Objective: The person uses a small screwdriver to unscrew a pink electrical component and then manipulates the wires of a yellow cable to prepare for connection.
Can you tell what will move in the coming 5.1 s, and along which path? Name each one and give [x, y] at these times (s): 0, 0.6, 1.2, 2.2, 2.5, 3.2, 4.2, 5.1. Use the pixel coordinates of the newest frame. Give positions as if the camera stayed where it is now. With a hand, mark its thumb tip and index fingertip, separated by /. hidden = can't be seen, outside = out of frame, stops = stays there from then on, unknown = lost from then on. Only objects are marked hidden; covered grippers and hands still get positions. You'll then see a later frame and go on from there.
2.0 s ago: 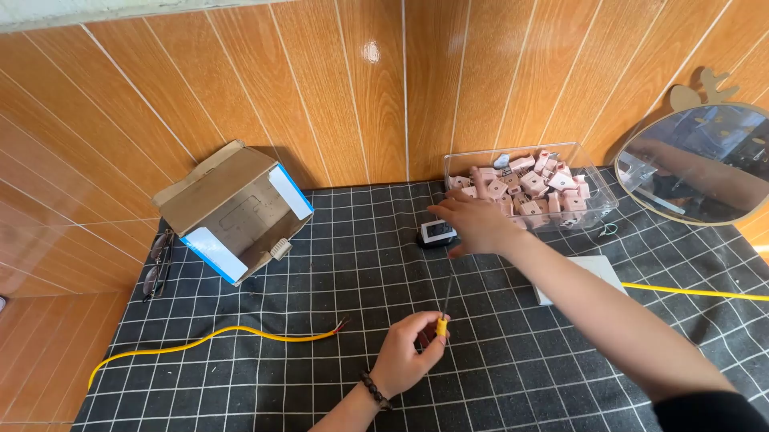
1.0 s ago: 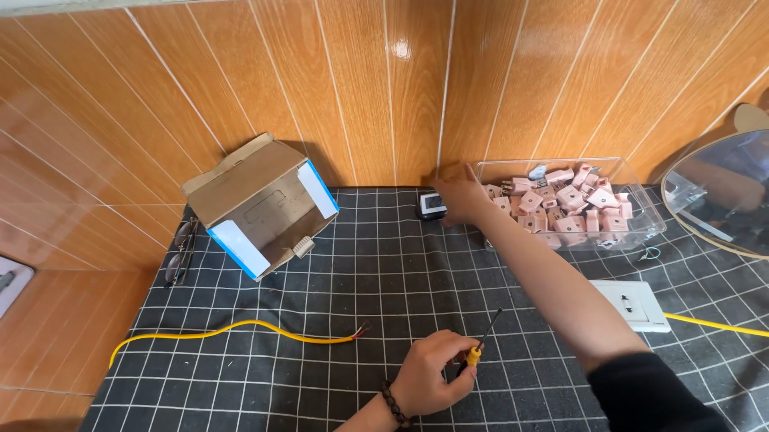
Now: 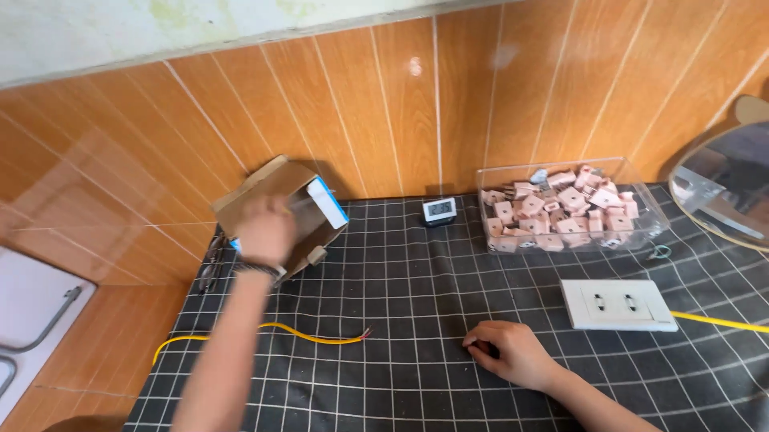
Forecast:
yellow-handled screwdriver: [375, 259] [319, 208] [334, 203] [456, 402] [443, 378] [434, 303] [443, 309] [479, 339]
open cardboard box: [286, 218] [335, 222] [346, 220] stops
left hand: [284, 214]/[281, 206] [311, 210]/[321, 195] [338, 209]/[326, 191] [459, 429]/[459, 388] [438, 389]/[453, 371] [446, 304]/[450, 304] [455, 311]/[459, 309] [487, 347]/[481, 327]
right hand: [471, 349]/[465, 347] [469, 348]/[465, 347] [469, 348]/[465, 347] [462, 364]/[445, 389] [468, 363]/[439, 370] [460, 375]/[460, 379] [499, 192]/[512, 196] [562, 339]/[527, 334]

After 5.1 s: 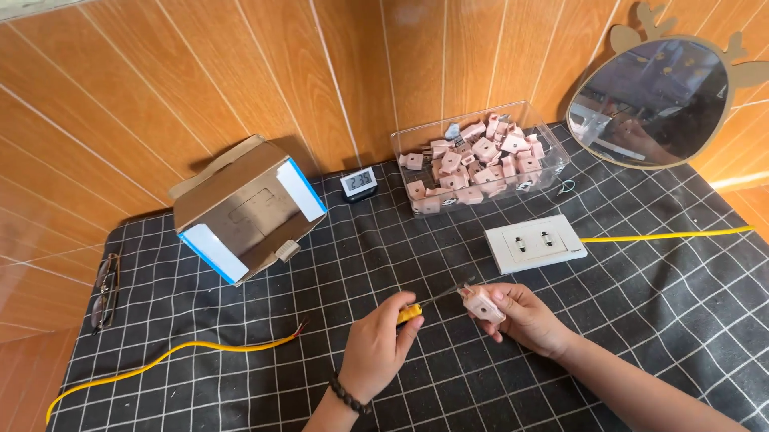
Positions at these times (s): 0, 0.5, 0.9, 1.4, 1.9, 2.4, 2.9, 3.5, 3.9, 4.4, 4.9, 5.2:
yellow-handled screwdriver: [412, 312] [418, 313] [424, 315] [414, 330] [407, 310] [419, 318] [423, 322] [409, 300] [415, 318] [412, 311] [399, 302] [406, 303]
pink electrical plug: [482, 304] [493, 292] [488, 290] [476, 292] [488, 282] [488, 291] [475, 282] [474, 280] [484, 287] [481, 285] [464, 275] [472, 276]
left hand: [420, 318]/[413, 298] [417, 316]/[417, 303] [424, 320]/[424, 305] [410, 313]/[424, 341] [408, 319]/[408, 300] [416, 324]/[419, 310] [417, 324]/[424, 325] [398, 307]/[407, 291] [404, 307]/[424, 322] [417, 319]/[419, 307] [399, 309]/[398, 293] [403, 312]/[404, 295]
right hand: [492, 292]/[460, 294] [505, 280]/[479, 283] [501, 287]/[478, 280] [482, 321]/[484, 297] [502, 288]/[482, 277] [502, 297]/[479, 284] [486, 306]/[484, 289] [483, 299]/[477, 279] [494, 311]/[491, 289] [493, 289]/[490, 290] [478, 275]/[458, 274] [485, 274]/[458, 273]

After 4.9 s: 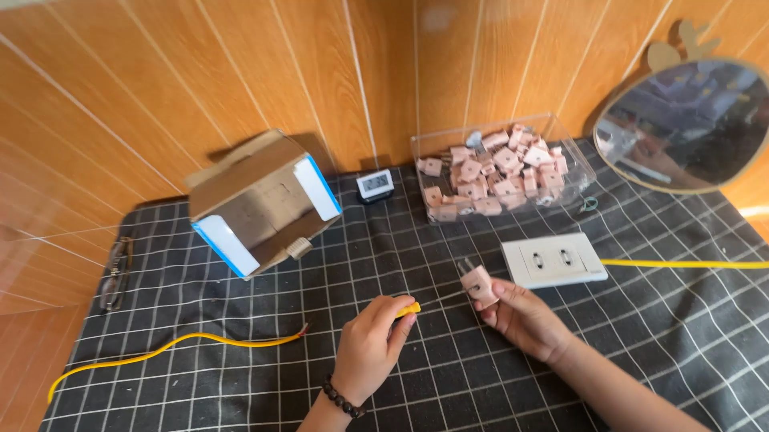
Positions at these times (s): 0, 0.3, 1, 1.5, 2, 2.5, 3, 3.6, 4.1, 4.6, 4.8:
yellow-handled screwdriver: [412, 308] [420, 311] [415, 321] [412, 315] [337, 304] [347, 307] [359, 309] [387, 302] [365, 304] [352, 314] [367, 319]
pink electrical plug: [478, 286] [487, 288] [481, 286] [472, 285] [470, 289] [467, 292] [465, 294] stops
left hand: [412, 317]/[412, 300] [416, 319]/[418, 302] [416, 324]/[422, 306] [412, 321]/[410, 309] [343, 284]/[342, 300] [358, 286]/[357, 300] [369, 290]/[363, 308] [396, 298]/[389, 296] [377, 292]/[369, 299] [361, 292]/[355, 312] [378, 296]/[372, 314]
right hand: [493, 287]/[472, 284] [501, 287]/[472, 283] [494, 302]/[488, 289] [479, 304]/[479, 285] [476, 301]/[475, 287] [474, 304]/[472, 291] [473, 308]/[471, 293] stops

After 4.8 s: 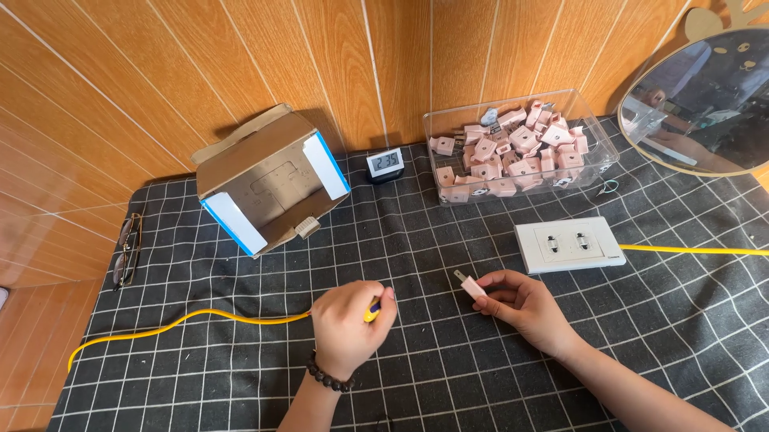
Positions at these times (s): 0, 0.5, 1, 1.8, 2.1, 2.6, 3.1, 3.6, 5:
yellow-handled screwdriver: [374, 310] [402, 312] [367, 326] [439, 319] [433, 315] [436, 322] [431, 318] [443, 324] [432, 315]
pink electrical plug: [472, 288] [472, 288] [476, 285] [507, 284] [498, 285] [496, 281] [507, 273] [514, 279] [513, 285]
left hand: [386, 287]/[379, 304] [416, 299]/[410, 306] [382, 295]/[367, 326] [437, 323]/[441, 307] [425, 317]/[444, 310] [431, 317]/[449, 314] [437, 328]/[433, 309] [447, 333]/[445, 311] [416, 300]/[445, 324]
right hand: [481, 303]/[479, 286] [480, 304]/[478, 287] [484, 300]/[480, 284] [525, 284]/[495, 283] [513, 289]/[505, 285] [506, 305]/[505, 285] [521, 283]/[502, 266] [535, 277]/[499, 270] [511, 317]/[523, 295]

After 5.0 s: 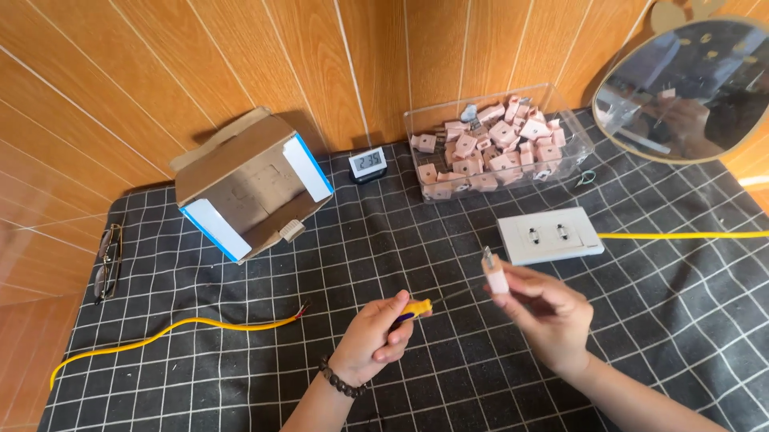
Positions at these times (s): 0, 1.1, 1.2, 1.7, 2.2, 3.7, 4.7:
yellow-handled screwdriver: [419, 308] [411, 300] [414, 294] [415, 294] [412, 292] [412, 293] [412, 301]
pink electrical plug: [495, 275] [483, 273] [488, 269] [482, 266] [480, 272] [481, 269] [475, 276]
left hand: [403, 294]/[433, 317] [409, 299]/[420, 293] [415, 306]/[418, 279] [417, 305]/[420, 280] [413, 302]/[415, 274] [409, 296]/[414, 271] [404, 290]/[412, 292]
right hand: [495, 305]/[505, 284] [486, 302]/[489, 283] [490, 294]/[494, 278] [486, 288]/[488, 276] [484, 289]/[485, 279] [485, 283]/[483, 278] [479, 289]/[481, 282]

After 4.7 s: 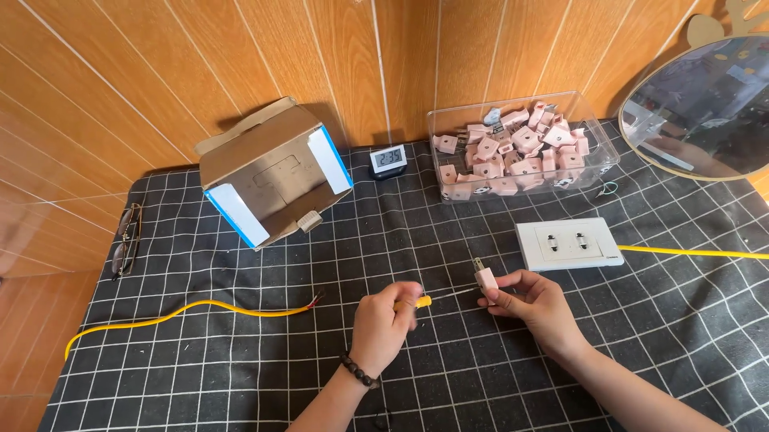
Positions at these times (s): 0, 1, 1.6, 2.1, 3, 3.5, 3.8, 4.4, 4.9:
pink electrical plug: [487, 281] [496, 291] [503, 286] [505, 294] [542, 257] [537, 264] [528, 258] [551, 246] [551, 246]
left hand: [415, 289]/[422, 293] [410, 288]/[421, 304] [424, 294]/[418, 293] [423, 295]/[418, 288] [424, 300]/[420, 292] stops
right hand: [490, 294]/[493, 287] [495, 303]/[497, 276] [490, 298]/[485, 285] [496, 284]/[485, 287] [540, 251]/[549, 248] [539, 262]/[521, 237] [537, 274]/[525, 269] [511, 301]/[501, 303] [506, 294]/[498, 291]

